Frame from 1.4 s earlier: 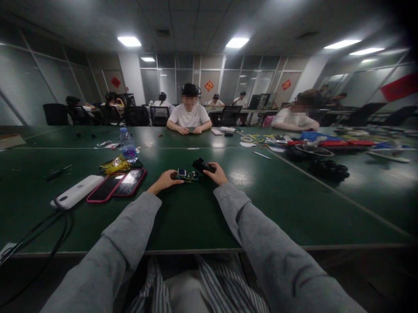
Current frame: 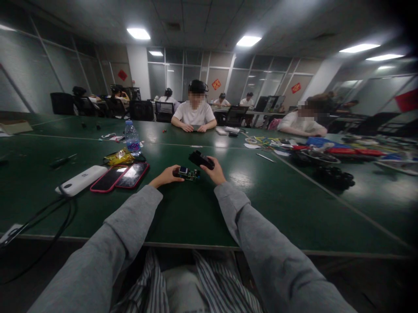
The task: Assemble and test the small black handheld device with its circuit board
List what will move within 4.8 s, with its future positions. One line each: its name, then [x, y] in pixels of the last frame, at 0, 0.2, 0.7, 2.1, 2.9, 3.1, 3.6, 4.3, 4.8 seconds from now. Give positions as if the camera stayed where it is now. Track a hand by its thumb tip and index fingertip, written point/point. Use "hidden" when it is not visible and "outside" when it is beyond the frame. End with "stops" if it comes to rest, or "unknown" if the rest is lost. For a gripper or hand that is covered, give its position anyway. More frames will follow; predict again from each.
black device front cover: [202, 161] [191, 165] [190, 169] [189, 173] [190, 175] [190, 174] [190, 174] [193, 171] [193, 169]
left hand: [183, 181]/[183, 169] [183, 181]/[183, 168] [183, 181]/[183, 167] [186, 178]/[184, 173] [185, 180]/[186, 171] [185, 174]/[186, 169] [184, 171]/[185, 171] unknown
right hand: [201, 166]/[207, 158] [192, 172]/[196, 160] [192, 177]/[195, 166] [193, 182]/[194, 169] [195, 176]/[197, 169] [197, 174]/[198, 168] [197, 172]/[200, 168] [193, 179]/[195, 168] [193, 176]/[197, 168]

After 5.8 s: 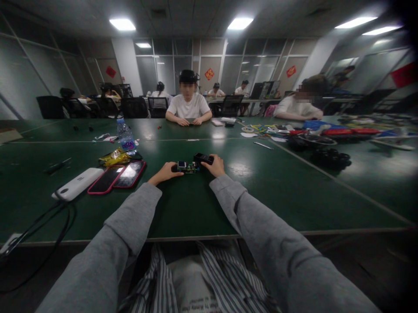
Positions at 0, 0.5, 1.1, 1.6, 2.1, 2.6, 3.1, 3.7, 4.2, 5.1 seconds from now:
black device front cover: [203, 159] [203, 159] [203, 152] [189, 161] [188, 162] [187, 163] [187, 165] stops
left hand: [183, 174]/[181, 167] [182, 174]/[182, 164] [180, 173]/[181, 161] [181, 174]/[181, 163] [181, 175]/[180, 158] [181, 174]/[179, 159] [181, 174]/[178, 158] [182, 172]/[188, 160] stops
right hand: [203, 162]/[209, 156] [201, 164]/[207, 155] [204, 158]/[208, 149] [190, 167]/[191, 155] [191, 169]/[191, 157] [191, 170]/[190, 158] [190, 175]/[189, 160] [193, 164]/[191, 160] [192, 172]/[188, 160] [194, 170]/[190, 160]

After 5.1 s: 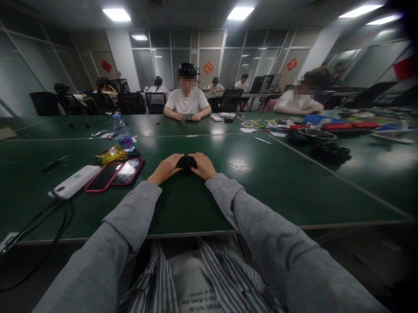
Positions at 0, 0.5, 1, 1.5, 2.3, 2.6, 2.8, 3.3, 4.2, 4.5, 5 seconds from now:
black device front cover: [187, 163] [188, 162] [188, 160] [187, 160] [188, 160] [188, 160] [188, 160] [188, 160] [188, 161] [197, 149] [198, 156]
left hand: [183, 168]/[185, 156] [182, 167]/[186, 157] [181, 167]/[177, 149] [182, 169]/[178, 155] [179, 160]/[180, 162] [177, 158]/[178, 160] [177, 158]/[178, 160] [177, 158]/[178, 159] [177, 155]/[182, 162] [182, 168]/[179, 160] [182, 171]/[180, 164]
right hand: [192, 167]/[189, 156] [188, 169]/[190, 155] [188, 170]/[191, 158] [188, 169]/[191, 157] [190, 166]/[191, 154] [195, 155]/[194, 154] [195, 156]/[194, 155] [195, 156]/[195, 155] [189, 169]/[190, 156] [195, 156]/[200, 148] [200, 162]/[202, 152]

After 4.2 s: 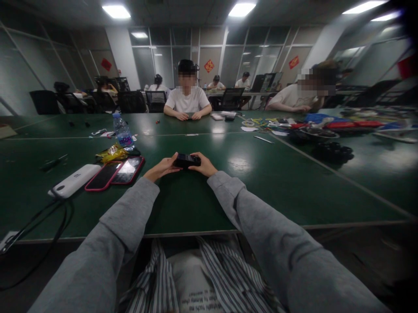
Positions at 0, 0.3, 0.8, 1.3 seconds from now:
black device front cover: [189, 160] [197, 148] [199, 155] [197, 155]
left hand: [178, 154]/[182, 161] [182, 167]/[180, 159] [182, 170]/[180, 163] [183, 170]/[181, 163]
right hand: [189, 168]/[190, 155] [196, 155]/[201, 147] [200, 161]/[202, 151] [198, 157]/[201, 151]

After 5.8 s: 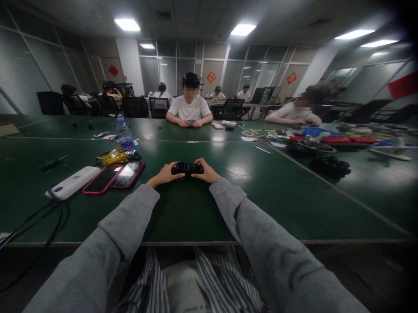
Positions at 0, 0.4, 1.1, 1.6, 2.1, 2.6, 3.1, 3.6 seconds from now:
right hand: [192, 176]/[195, 165] [192, 178]/[195, 165] [192, 180]/[194, 166] [192, 175]/[193, 165] [194, 170]/[196, 163] [195, 168]/[198, 163] [192, 171]/[195, 162] [191, 175]/[192, 163]

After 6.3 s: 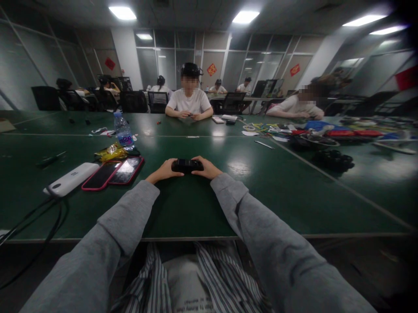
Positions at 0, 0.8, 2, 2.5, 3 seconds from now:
left hand: [182, 174]/[181, 161] [183, 173]/[180, 155] [183, 170]/[182, 155] [181, 168]/[183, 156] [179, 167]/[179, 151]

